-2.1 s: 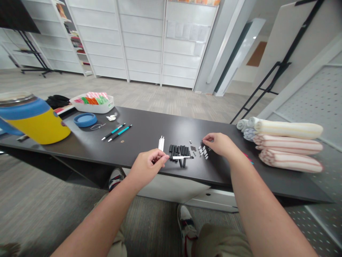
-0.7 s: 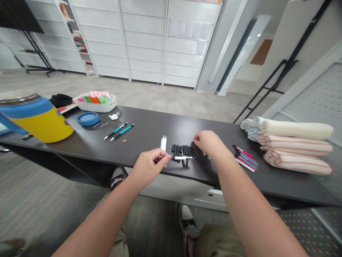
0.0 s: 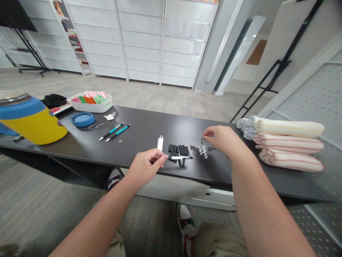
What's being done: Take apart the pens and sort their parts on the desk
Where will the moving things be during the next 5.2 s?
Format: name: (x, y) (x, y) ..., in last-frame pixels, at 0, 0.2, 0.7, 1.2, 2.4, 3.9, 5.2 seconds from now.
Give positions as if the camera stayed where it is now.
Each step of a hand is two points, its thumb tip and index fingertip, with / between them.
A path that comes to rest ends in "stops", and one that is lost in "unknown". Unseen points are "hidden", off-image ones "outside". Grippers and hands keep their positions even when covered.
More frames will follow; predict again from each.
right hand: (206, 137)/(205, 138) (206, 141)/(206, 143) (199, 134)/(203, 147) (198, 134)/(202, 147) (197, 135)/(200, 144) (206, 137)/(206, 138) (203, 141)/(203, 142)

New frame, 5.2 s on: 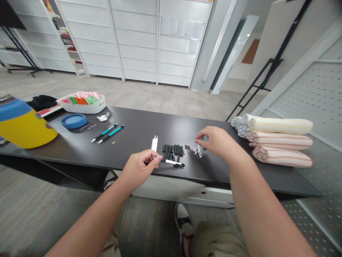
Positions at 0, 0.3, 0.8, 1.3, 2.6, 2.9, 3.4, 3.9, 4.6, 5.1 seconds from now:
right hand: (197, 141)/(198, 141) (193, 151)/(193, 147) (193, 150)/(194, 149) (195, 150)/(195, 149) (194, 148)/(194, 150) (203, 139)/(205, 140) (213, 156)/(211, 157) (208, 147)/(204, 149) (196, 145)/(193, 145) (200, 149)/(199, 151)

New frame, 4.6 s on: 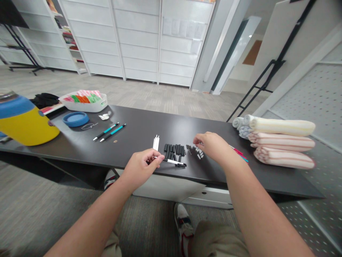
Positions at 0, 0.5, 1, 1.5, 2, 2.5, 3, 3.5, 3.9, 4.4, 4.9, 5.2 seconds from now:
right hand: (198, 145)/(195, 145) (202, 149)/(201, 151) (201, 155)/(200, 156) (199, 157)/(198, 158) (214, 146)/(212, 145) (204, 166)/(201, 164) (186, 160)/(184, 159) (178, 158)/(177, 156) (176, 159)/(177, 157) (177, 155)/(179, 156) (211, 155)/(210, 157) (207, 158)/(206, 159)

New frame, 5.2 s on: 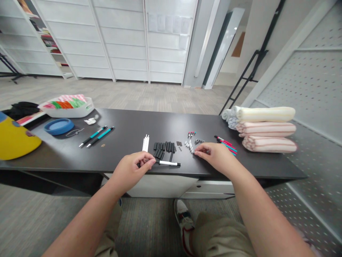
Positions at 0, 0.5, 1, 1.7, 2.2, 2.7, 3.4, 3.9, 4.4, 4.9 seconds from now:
right hand: (196, 153)/(196, 154) (195, 152)/(195, 154) (190, 152)/(190, 153) (187, 164)/(187, 165) (189, 163)/(188, 163) (187, 161)/(186, 160) (193, 158)/(193, 158) (194, 151)/(195, 152) (196, 153)/(196, 153) (197, 153)/(194, 152)

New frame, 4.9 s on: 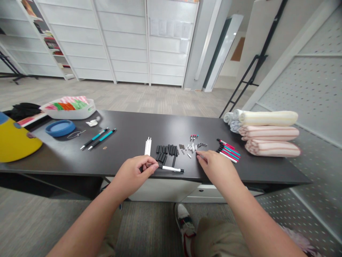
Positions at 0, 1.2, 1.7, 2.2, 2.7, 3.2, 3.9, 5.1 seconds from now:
right hand: (200, 157)/(197, 155) (199, 155)/(197, 152) (200, 154)/(201, 154) (204, 156)/(205, 157) (206, 152)/(201, 150) (198, 153)/(198, 154) (200, 160)/(198, 159) (200, 157)/(195, 153)

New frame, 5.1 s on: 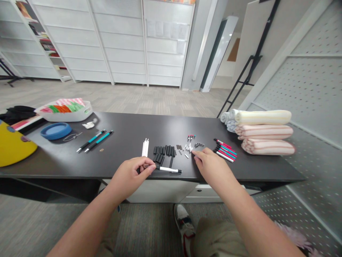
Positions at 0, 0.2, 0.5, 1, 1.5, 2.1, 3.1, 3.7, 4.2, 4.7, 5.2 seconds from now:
right hand: (197, 157)/(193, 153) (197, 156)/(192, 152) (197, 155)/(194, 151) (198, 150)/(194, 144) (194, 147)/(192, 145) (194, 147)/(192, 145) (195, 144)/(193, 144) (194, 144)/(192, 143) (187, 155)/(186, 155) (189, 158)/(188, 160) (196, 154)/(192, 152)

